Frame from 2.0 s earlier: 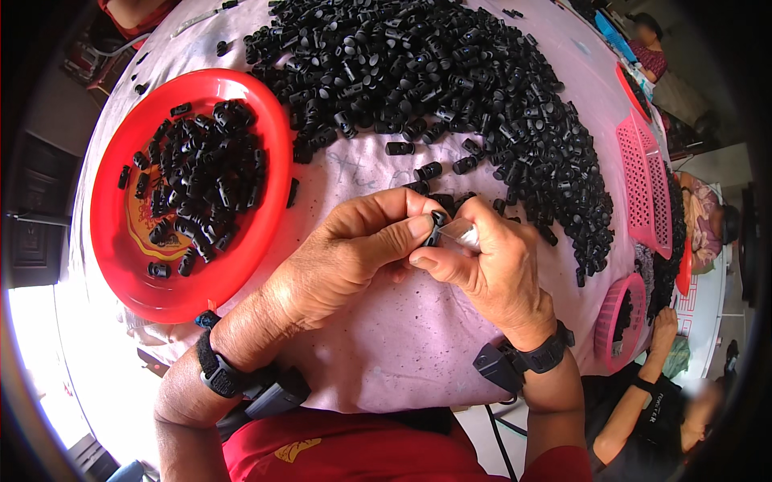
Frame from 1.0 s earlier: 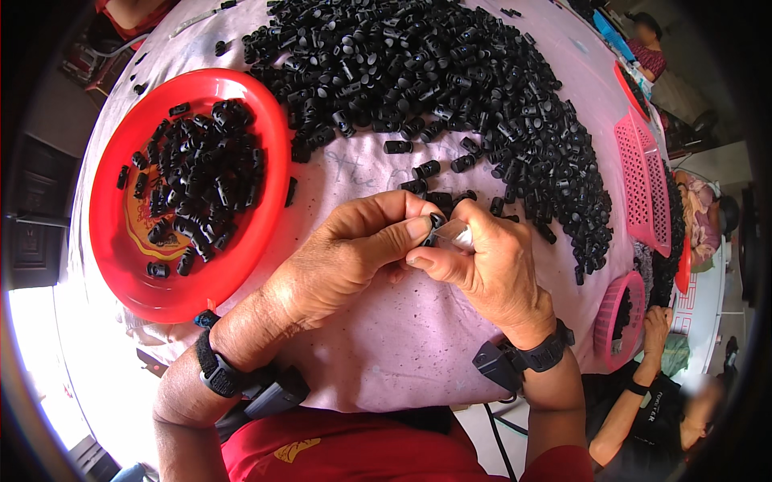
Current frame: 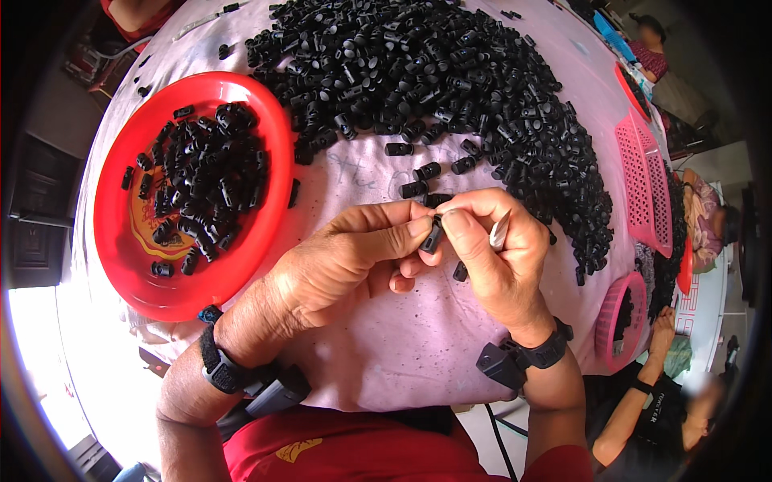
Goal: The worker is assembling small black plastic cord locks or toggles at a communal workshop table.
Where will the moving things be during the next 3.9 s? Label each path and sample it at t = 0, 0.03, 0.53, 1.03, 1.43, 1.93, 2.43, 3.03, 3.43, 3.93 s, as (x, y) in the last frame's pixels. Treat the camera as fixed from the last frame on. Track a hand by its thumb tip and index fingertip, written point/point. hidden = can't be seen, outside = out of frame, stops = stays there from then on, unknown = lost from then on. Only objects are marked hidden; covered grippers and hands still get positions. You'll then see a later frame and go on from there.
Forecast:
small blade with white wrapped handle: (498, 234) (501, 232) (517, 199) (533, 176) (530, 177) (489, 186) (463, 226) (464, 233) stops
black plastic cord lock: (432, 235) (433, 234) (215, 160) hidden hidden hidden hidden hidden hidden hidden
black plastic cord lock: (461, 271) (461, 271) (461, 271) (465, 268) (466, 245) (421, 203) (425, 213) (431, 221) stops
left hand: (429, 215)/(442, 235) (429, 214)/(443, 235) (204, 168)/(215, 156) (442, 274)/(450, 251) (454, 258)/(452, 237) (409, 192)/(439, 193) (412, 199)/(439, 204) (421, 210)/(441, 214) (420, 214)/(436, 213) (417, 217)/(435, 216)
right hand: (448, 221)/(447, 209) (450, 218)/(447, 209) (498, 203)/(486, 186) (524, 179)/(505, 172) (523, 179)/(502, 160) (476, 192)/(465, 183) (401, 252)/(444, 227) (406, 248)/(447, 231) (406, 254)/(448, 233) (404, 252)/(454, 238)

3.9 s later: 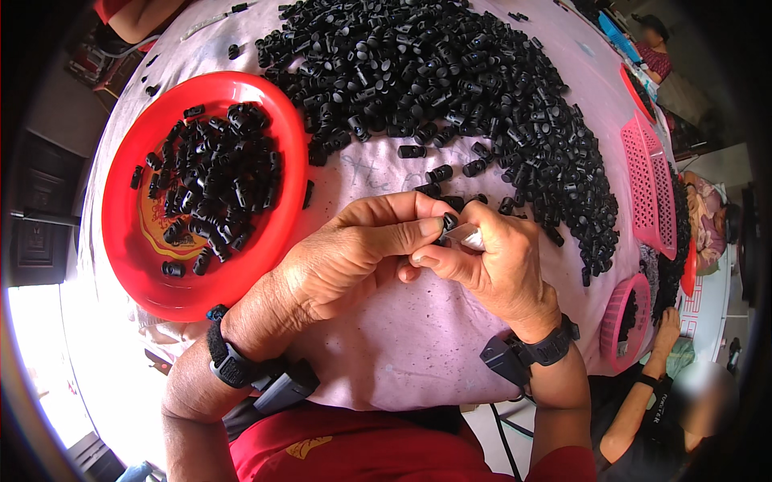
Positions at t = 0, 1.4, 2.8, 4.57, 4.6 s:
left hand: (432, 220)/(448, 218) (435, 212)/(450, 211) (437, 217)/(466, 204) (432, 224)/(453, 204) (432, 224)/(452, 204)
right hand: (418, 254)/(465, 241) (432, 253)/(465, 232) (424, 253)/(463, 223) (423, 248)/(448, 208) (423, 248)/(448, 209)

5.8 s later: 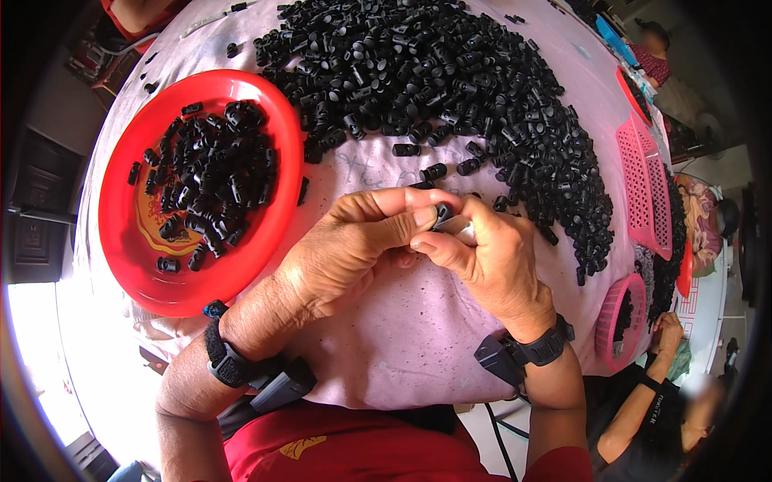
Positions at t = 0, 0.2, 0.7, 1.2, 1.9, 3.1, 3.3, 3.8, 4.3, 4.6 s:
small blade with white wrapped handle: (463, 230) (475, 231) (503, 231) (517, 228) (518, 217) (495, 211) (491, 226) (483, 235) (484, 239) (486, 221)
black plastic cord lock: (421, 186) (421, 186) (421, 186) (421, 186) (421, 186) (428, 205) (435, 213) (432, 214) (436, 215) (439, 217)
left hand: (425, 224)/(446, 201) (424, 210)/(444, 198) (429, 210)/(446, 209) (431, 219)/(445, 210) (302, 199)/(320, 175) (413, 197)/(437, 201) (417, 207)/(443, 211) (416, 202)/(447, 210) (420, 207)/(434, 202) (417, 201)/(430, 197)
right hand: (412, 246)/(442, 217) (426, 240)/(455, 222) (456, 219)/(457, 208) (469, 210)/(472, 204) (484, 198)/(486, 199) (471, 215)/(470, 204) (449, 227)/(459, 197) (425, 243)/(463, 225) (432, 240)/(453, 220) (446, 222)/(449, 222)

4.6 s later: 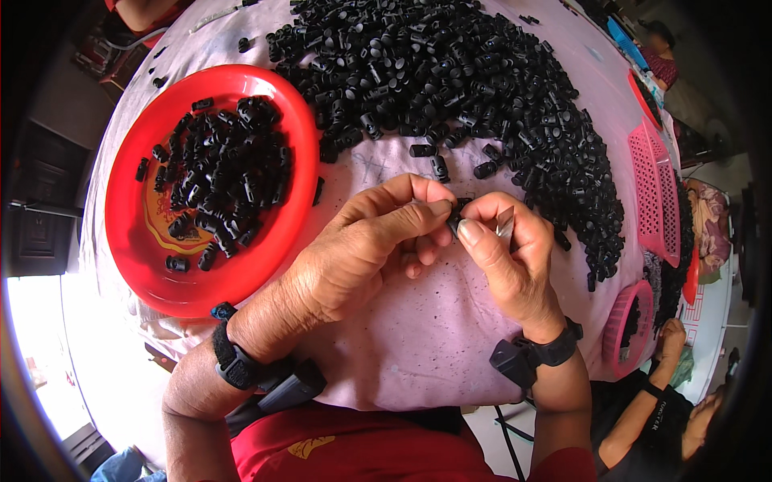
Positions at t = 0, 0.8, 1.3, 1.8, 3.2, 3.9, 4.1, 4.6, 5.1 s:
small blade with white wrapped handle: (504, 227) (517, 221) (490, 234) (487, 237) (482, 240) (486, 236) (487, 243) (519, 240) (504, 242)
black plastic cord lock: (457, 221) (463, 237) (456, 229) (458, 230) (458, 231) (457, 230) (453, 228) (464, 209) (460, 228)
left hand: (436, 204)/(449, 200) (451, 223)/(465, 236) (446, 219)/(458, 219) (445, 223)/(462, 214) (443, 229)/(458, 217) (447, 220)/(461, 212) (442, 217)/(458, 213) (432, 193)/(457, 194) (453, 217)/(470, 212)
right hand: (464, 227)/(467, 226) (477, 207)/(479, 215) (433, 268)/(475, 235) (433, 261)/(476, 234) (432, 258)/(467, 237) (431, 262)/(475, 235) (435, 260)/(471, 238) (473, 230)/(483, 206) (442, 258)/(486, 235)

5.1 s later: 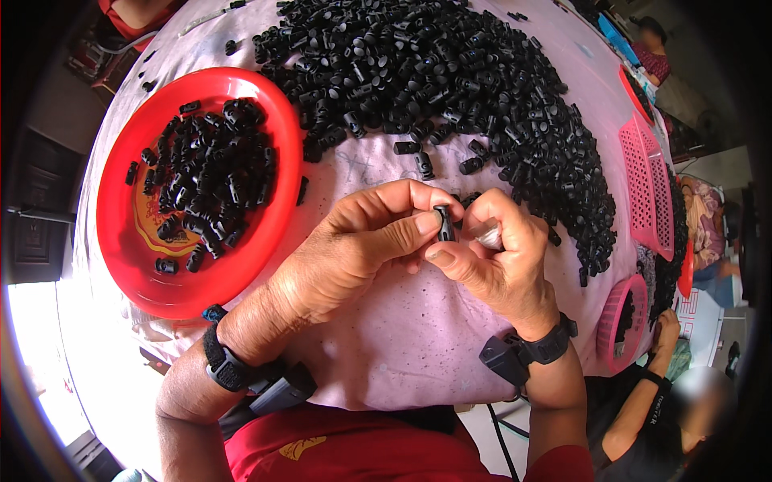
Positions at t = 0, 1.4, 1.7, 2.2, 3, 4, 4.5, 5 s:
small blade with white wrapped handle: (490, 237) (470, 236) (467, 241) (496, 247) (491, 255) (474, 231) (469, 236) (473, 240)
left hand: (436, 213)/(454, 208) (437, 221)/(456, 217) (437, 223)/(456, 216) (420, 199)/(440, 198) (417, 203)/(439, 201) (433, 222)/(449, 210) (432, 224)/(447, 213) (429, 217)/(446, 209)
right hand: (426, 255)/(472, 231) (417, 261)/(457, 233) (414, 262)/(450, 237) (441, 234)/(458, 212) (440, 238)/(446, 183) (417, 262)/(458, 230) (414, 262)/(453, 234) (420, 258)/(453, 235)

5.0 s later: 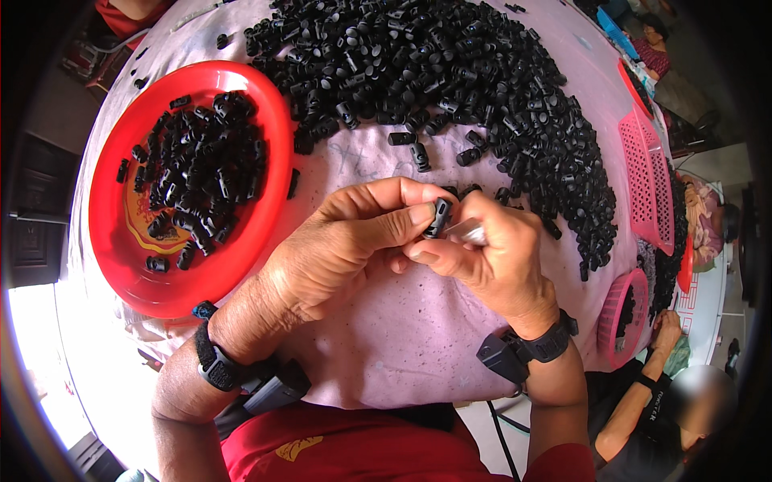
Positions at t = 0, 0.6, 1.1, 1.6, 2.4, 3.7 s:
small blade with white wrapped handle: (472, 233) (508, 209) (520, 182) (503, 173) (467, 221) (491, 220)
black plastic cord lock: (438, 218) (418, 216) hidden hidden hidden hidden
black plastic cord lock: (448, 192) (448, 192) (448, 192) (441, 198) (430, 210) (437, 206)
left hand: (426, 209)/(443, 201) (406, 205)/(424, 203) (181, 172)/(177, 128) (428, 203)/(445, 180) (419, 196)/(447, 194) (411, 187)/(432, 193)
right hand: (416, 252)/(451, 227) (461, 189)/(469, 194) (508, 189)/(507, 169) (491, 180)/(491, 168) (417, 238)/(451, 223) (447, 223)/(453, 208)

